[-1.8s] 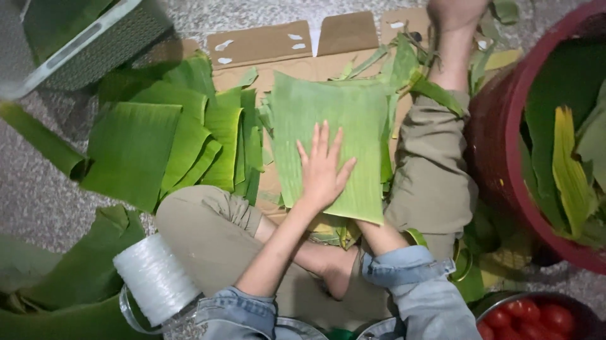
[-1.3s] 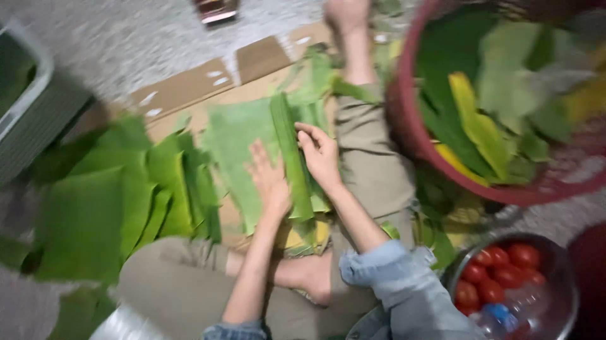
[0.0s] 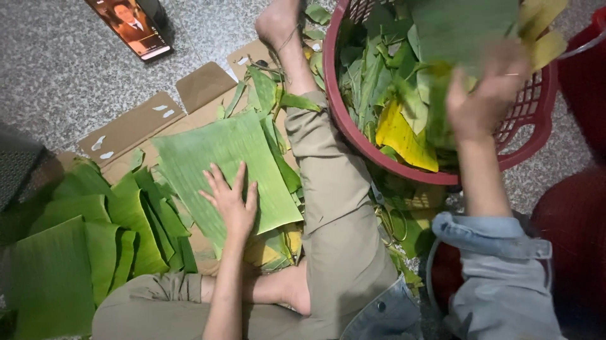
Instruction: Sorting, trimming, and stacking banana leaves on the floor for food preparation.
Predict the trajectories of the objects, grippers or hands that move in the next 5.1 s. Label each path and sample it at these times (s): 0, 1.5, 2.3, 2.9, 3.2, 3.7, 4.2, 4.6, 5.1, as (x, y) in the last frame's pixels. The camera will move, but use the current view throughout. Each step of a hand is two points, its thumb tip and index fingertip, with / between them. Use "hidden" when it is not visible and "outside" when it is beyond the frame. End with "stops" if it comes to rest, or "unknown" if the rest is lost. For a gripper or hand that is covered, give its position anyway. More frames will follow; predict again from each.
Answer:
yellow banana leaf piece: (405, 137) (258, 204) (236, 195) (228, 179) (230, 174) stops
left hand: (257, 183)/(244, 163) (254, 218)/(245, 195) (213, 216)/(196, 180) (234, 191)/(230, 180) (251, 204)/(245, 190) (249, 203)/(244, 191) stops
right hand: (456, 68)/(480, 60) (285, 217)/(293, 184) (283, 188)/(286, 185) (276, 174)/(278, 169) (276, 175)/(275, 158) (369, 80)/(375, 73) (377, 94)/(391, 93) (441, 66)/(436, 67) (439, 52)/(431, 58)

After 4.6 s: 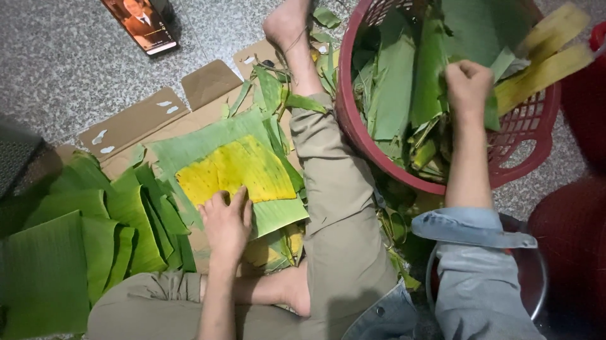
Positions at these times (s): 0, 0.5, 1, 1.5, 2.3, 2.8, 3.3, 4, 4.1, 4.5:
small green and yellow leaf scrap: (424, 153) (424, 153) (424, 153) (424, 153) (342, 195) (300, 216) (370, 235) (378, 225) (378, 225) hidden
bunch of broad green leaf offcuts: (478, 38) (478, 38) (478, 38) (478, 38) (478, 38) (478, 38) (478, 38) (478, 38) (478, 38) (491, 54)
left hand: (251, 203)/(242, 188) (251, 203)/(243, 189) (251, 202)/(246, 189) (249, 202)/(245, 189) (249, 203)/(240, 190) (267, 227)/(289, 200) (302, 243)/(306, 226) (284, 224)/(290, 213) (283, 224)/(289, 213) (274, 222)/(282, 212)
right hand: (449, 72)/(443, 72) (448, 58)/(439, 63) (431, 77)/(439, 80) (399, 95)/(404, 85) (413, 109)/(422, 113) (305, 203)/(321, 205) (367, 231)/(368, 227) (388, 111)/(391, 97) (401, 102)/(404, 89) (532, 91)/(568, 66)

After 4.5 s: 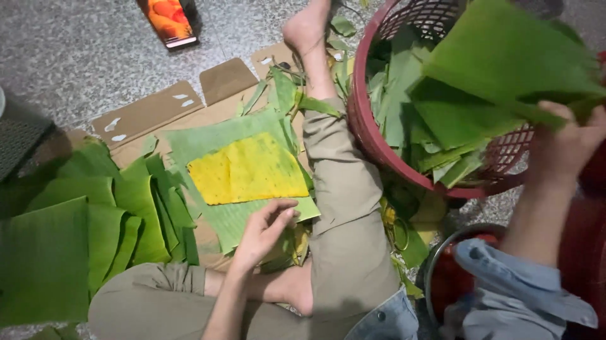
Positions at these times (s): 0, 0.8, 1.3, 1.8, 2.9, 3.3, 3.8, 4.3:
small ragged green leaf piece: hidden hidden hidden hidden (326, 194) (324, 185) (331, 233) (320, 259)
bunch of broad green leaf offcuts: (507, 71) (474, 76) (447, 86) (435, 97) (441, 114) stops
left hand: (290, 213)/(296, 205) (295, 213)/(300, 205) (291, 213)/(296, 204) (291, 213)/(296, 203) (301, 223)/(299, 217) (289, 213)/(288, 212) (280, 208)/(291, 197) (293, 229)/(315, 218)
right hand: (546, 107)/(582, 85) (426, 131)/(438, 99) (490, 69)/(487, 64) (474, 96)/(475, 79) (343, 190)/(339, 206) (336, 208)/(333, 211) (348, 204)/(337, 200) (331, 229)/(322, 213)

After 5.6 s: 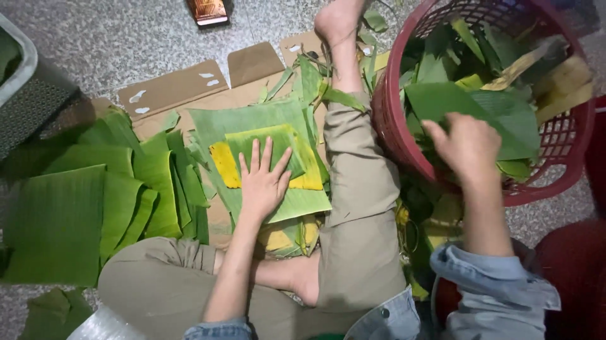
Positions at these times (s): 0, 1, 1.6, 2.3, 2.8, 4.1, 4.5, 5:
tapered glossy green leaf piece: hidden (507, 94) (286, 158) (273, 133) (262, 129) (584, 64) (553, 87) hidden
left hand: (291, 172)/(291, 149) (290, 172)/(288, 147) (267, 169)/(268, 152) (236, 167)/(240, 154) (212, 173)/(206, 163) (270, 179)/(269, 165) (269, 178)/(268, 166) (264, 175)/(269, 166)
right hand: (419, 129)/(444, 123) (516, 102)/(532, 80) (353, 175)/(320, 178) (364, 141)/(344, 108) (338, 138)/(345, 111) (583, 116)/(603, 101) (455, 167)/(456, 142) unknown

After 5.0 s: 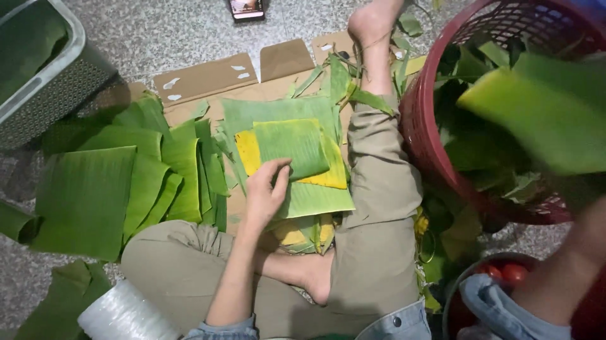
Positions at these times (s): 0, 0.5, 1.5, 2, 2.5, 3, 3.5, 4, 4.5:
wide fan-shaped green leaf piece: hidden hidden hidden (589, 183) (499, 245) (380, 195) (395, 206) (397, 199) (375, 265)
bunch of long green leaf strips: hidden (570, 141) (549, 126) (552, 126) (523, 134) stops
left hand: (286, 169)/(291, 161) (284, 172)/(287, 161) (291, 173)/(295, 165) (287, 175)/(291, 166) (296, 183)/(337, 190) (338, 210)/(325, 169) (369, 236)/(336, 178) (331, 215)/(338, 204) (328, 214)/(335, 219)

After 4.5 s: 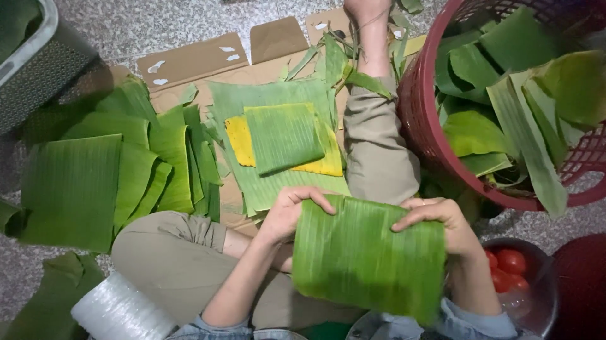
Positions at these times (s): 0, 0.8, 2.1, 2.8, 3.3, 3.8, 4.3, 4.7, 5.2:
wide fan-shaped green leaf piece: (369, 255) (362, 271) (283, 141) (278, 143) (276, 144) (274, 144) (274, 144) hidden hidden
large square banana leaf sheet: (70, 193) (70, 193) (70, 193) (70, 193) (70, 193) (65, 189) (107, 140) (263, 143) (280, 144)
left hand: (321, 204)/(329, 209) (332, 217)/(345, 224) (291, 149)/(285, 125) (282, 152)/(274, 127) (243, 136)/(241, 120) (113, 179)/(95, 155) (207, 163)/(207, 158) (294, 148)/(270, 123) (314, 164)/(303, 132)
right hand: (402, 242)/(397, 229) (364, 227)/(363, 231) (308, 117)/(309, 91) (277, 131)/(267, 116) (260, 159)/(257, 127) (259, 159)/(256, 128) (258, 159)/(255, 127) (263, 145)/(268, 124) (347, 113)/(347, 101)

